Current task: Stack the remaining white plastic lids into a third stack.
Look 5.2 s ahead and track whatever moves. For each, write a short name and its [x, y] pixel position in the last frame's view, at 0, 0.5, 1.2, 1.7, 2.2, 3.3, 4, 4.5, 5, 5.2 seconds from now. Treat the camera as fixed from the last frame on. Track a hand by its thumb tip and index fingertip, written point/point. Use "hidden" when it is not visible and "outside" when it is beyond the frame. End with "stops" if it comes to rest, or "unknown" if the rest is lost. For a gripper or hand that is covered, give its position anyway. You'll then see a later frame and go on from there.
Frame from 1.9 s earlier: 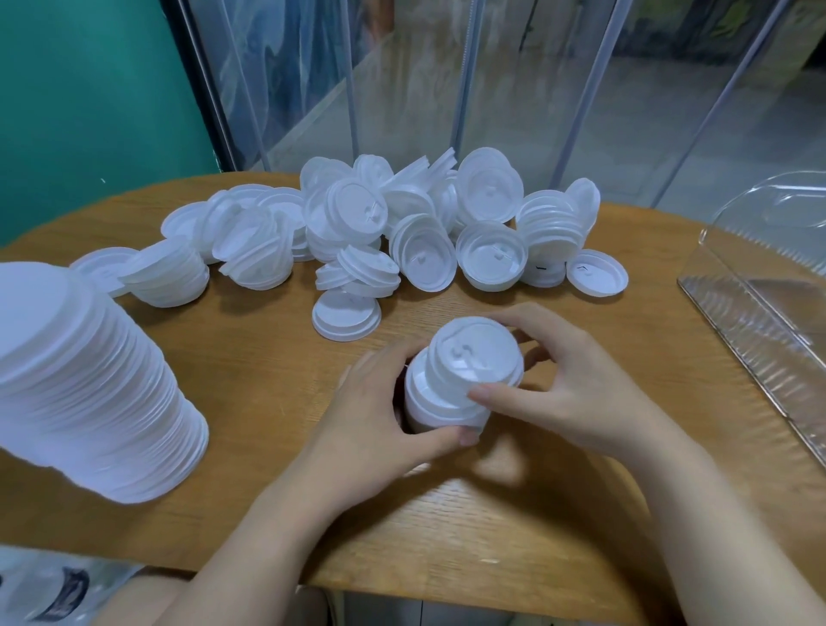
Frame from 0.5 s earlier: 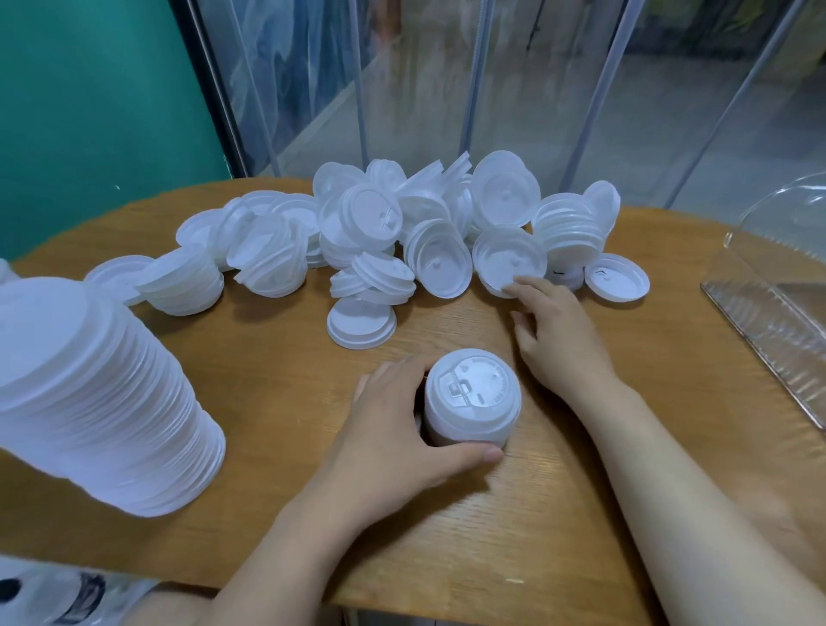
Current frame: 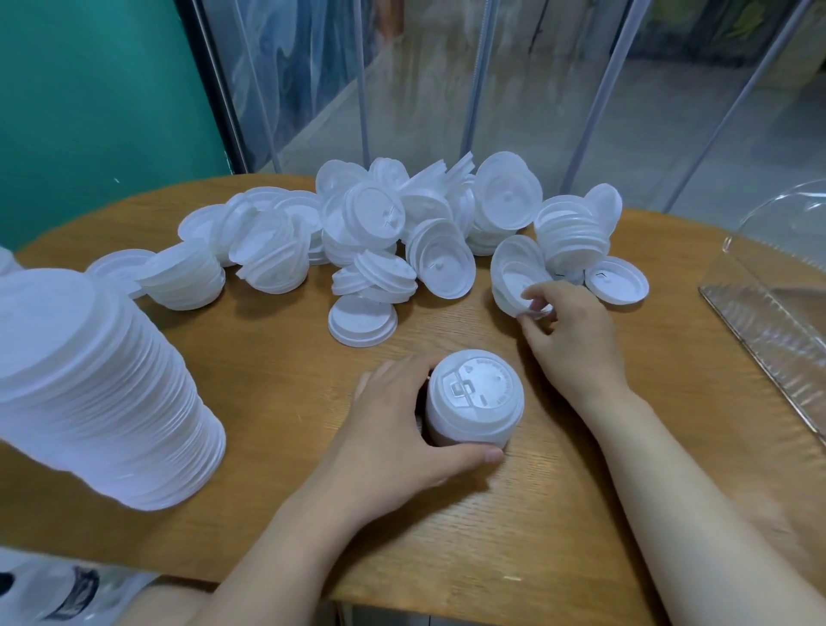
small bunch of white plastic lids: [521, 271] [545, 293] [551, 317] [491, 380] [482, 388] stops
small bunch of white plastic lids: hidden [520, 299] [520, 299] [520, 299] [520, 299] [532, 320] [538, 317] [562, 327] [553, 341] [552, 351]
right hand: [523, 319]/[524, 301] [541, 303]/[554, 274] [529, 344]/[555, 294] [488, 435]/[486, 342] [475, 448]/[471, 346] [514, 342]/[535, 344] [539, 346]/[562, 342] [553, 333]/[574, 343] [571, 319]/[563, 327] [558, 330]/[562, 305]

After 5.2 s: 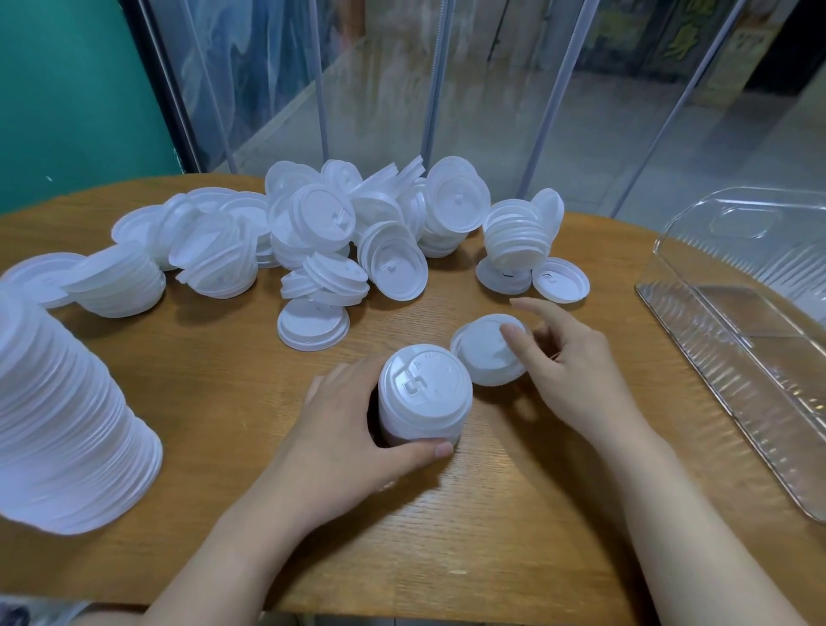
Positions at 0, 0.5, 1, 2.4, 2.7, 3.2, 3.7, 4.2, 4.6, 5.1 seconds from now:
small bunch of white plastic lids: [496, 348] [492, 346] [448, 349] [427, 383] [427, 383] [427, 383] hidden hidden hidden hidden
small bunch of white plastic lids: [460, 343] [460, 343] [460, 343] [500, 325] [507, 346] [508, 320] [430, 374] [425, 377] [443, 369] [443, 369]
left hand: [451, 453]/[428, 371] [451, 455]/[427, 366] [452, 453]/[418, 344] [451, 445]/[424, 345] [450, 443]/[425, 345] [457, 446]/[424, 348] [451, 441]/[424, 352] [447, 439]/[426, 351] [468, 439]/[436, 341] [472, 440]/[441, 343]
right hand: [502, 328]/[506, 304] [474, 371]/[494, 323] [456, 383]/[453, 320] [499, 338]/[495, 317] [496, 349]/[513, 300] [485, 341]/[504, 298] [420, 419]/[425, 342] [419, 426]/[421, 347] [556, 324]/[573, 290] [551, 329]/[553, 308]

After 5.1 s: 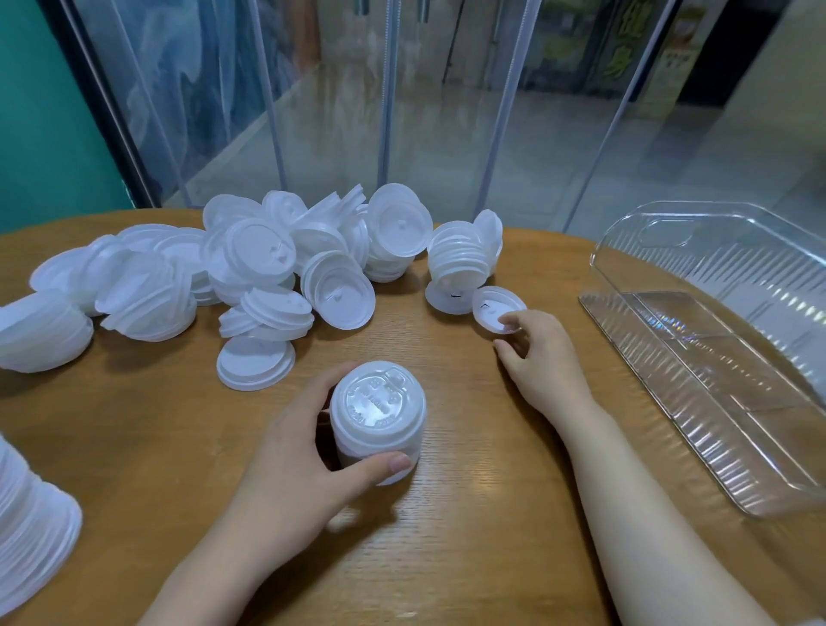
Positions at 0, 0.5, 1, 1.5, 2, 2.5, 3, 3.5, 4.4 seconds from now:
white plastic lid: [498, 310] [486, 350] [485, 374] [476, 341] [386, 397] [387, 387] [387, 387] [387, 387] hidden
small bunch of white plastic lids: [457, 243] [457, 243] [457, 243] [457, 243] [457, 243] [457, 243] [454, 243] [437, 328] [372, 375]
left hand: [410, 475]/[379, 374] [416, 476]/[385, 376] [416, 474]/[389, 377] [412, 465]/[385, 378] [413, 463]/[388, 379] [416, 465]/[386, 376] [418, 452]/[386, 360] [414, 446]/[382, 357] [415, 442]/[384, 352]
right hand: [499, 346]/[501, 325] [504, 342]/[497, 336] [508, 347]/[505, 348] [461, 357]/[482, 319] [372, 434]/[374, 366] [447, 311]/[479, 275] [429, 266]/[493, 245] [438, 345]/[460, 279] [383, 406]/[413, 332]

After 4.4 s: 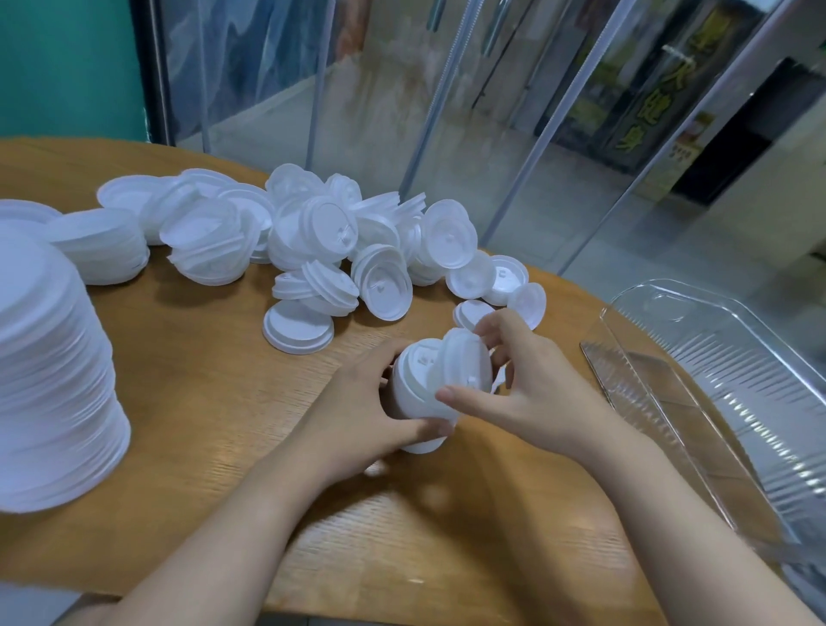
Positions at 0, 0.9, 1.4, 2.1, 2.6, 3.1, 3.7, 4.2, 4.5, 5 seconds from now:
small bunch of white plastic lids: [460, 367] [416, 371] [416, 371] hidden hidden hidden hidden hidden hidden hidden
small bunch of white plastic lids: hidden [471, 369] [454, 347] [408, 372] stops
small bunch of white plastic lids: hidden hidden [490, 364] [490, 364] [490, 364] [490, 358] [536, 362] [543, 365] [499, 341] [500, 353]
left hand: [455, 433]/[439, 350] [424, 443]/[418, 358] [411, 442]/[411, 354] [414, 438]/[416, 354] [411, 443]/[413, 359] [414, 443]/[416, 355] [412, 441]/[414, 364] [414, 440]/[415, 367] stops
right hand: [441, 396]/[471, 339] [448, 399]/[479, 342] [444, 376]/[467, 318] [387, 401]/[407, 346] [476, 372]/[484, 345] [478, 369]/[470, 373] [552, 347]/[538, 367] [567, 349]/[558, 341] [532, 351]/[546, 339] [466, 368]/[481, 340]

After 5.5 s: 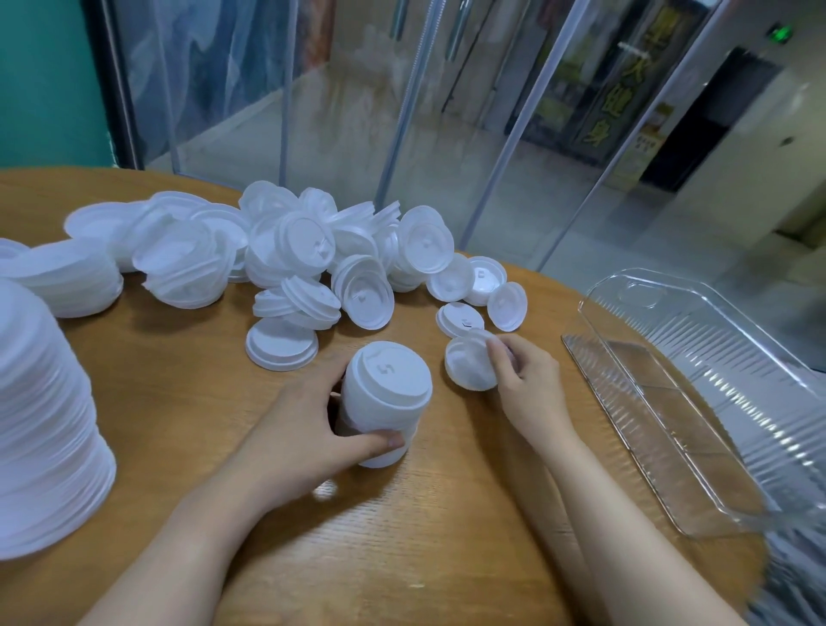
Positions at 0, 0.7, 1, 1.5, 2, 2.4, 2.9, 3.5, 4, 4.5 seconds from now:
small bunch of white plastic lids: [474, 360] [496, 380] [499, 361] [400, 357] [394, 372] [395, 374] [395, 374] [395, 374] [395, 374] hidden
small bunch of white plastic lids: [483, 378] [483, 378] [483, 378] [483, 378] [483, 378] [483, 378] [495, 376] [482, 404] [457, 341] [395, 369]
left hand: [399, 444]/[392, 367] [403, 441]/[391, 360] [405, 442]/[392, 362] [405, 441]/[394, 355] [408, 446]/[395, 354] [411, 447]/[393, 348] [423, 439]/[398, 327] [417, 428]/[399, 340] [417, 429]/[397, 338] [412, 427]/[401, 349]
right hand: [491, 342]/[487, 365] [467, 403]/[493, 348] [465, 382]/[495, 335] [382, 386]/[399, 321] [371, 416]/[394, 339] [465, 381]/[472, 335] [485, 383]/[484, 362] [456, 431]/[478, 372] [439, 371]/[455, 308] [378, 406]/[388, 340]

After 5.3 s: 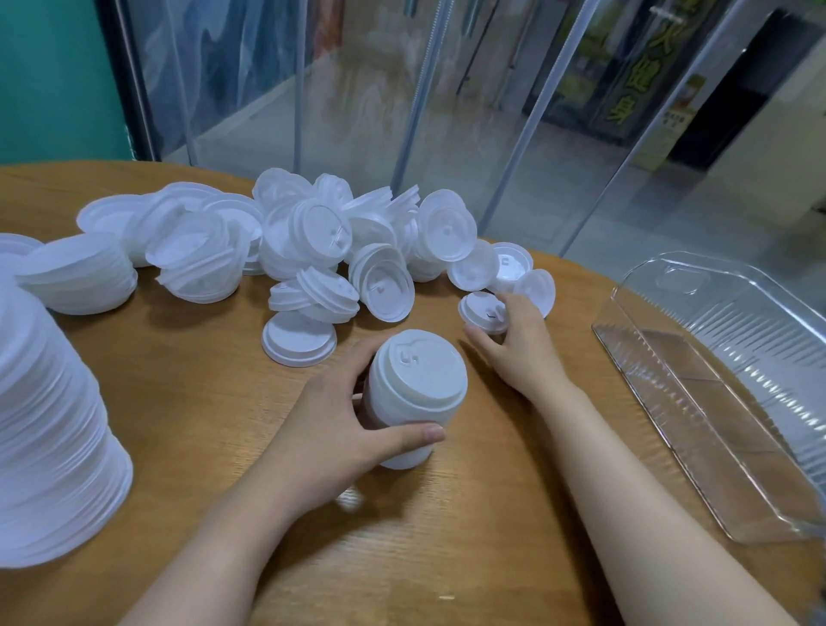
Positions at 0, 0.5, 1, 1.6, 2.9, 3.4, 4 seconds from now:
white plastic lid: [483, 312] [480, 309] [459, 314] [426, 366] [432, 370] stops
white plastic lid: [537, 290] [537, 290] [537, 290] [537, 290] [543, 305] [535, 306] [521, 389]
left hand: [445, 445]/[424, 347] [443, 443]/[424, 349] [444, 435]/[426, 347] [446, 438]/[429, 346] [470, 443]/[428, 318] [458, 437]/[433, 335] [464, 450]/[438, 347]
right hand: [466, 328]/[488, 304] [459, 313]/[477, 298] [446, 345]/[470, 278] [414, 400]/[425, 333] [524, 330]/[546, 303] [543, 315]/[536, 319] [534, 390]/[538, 372]

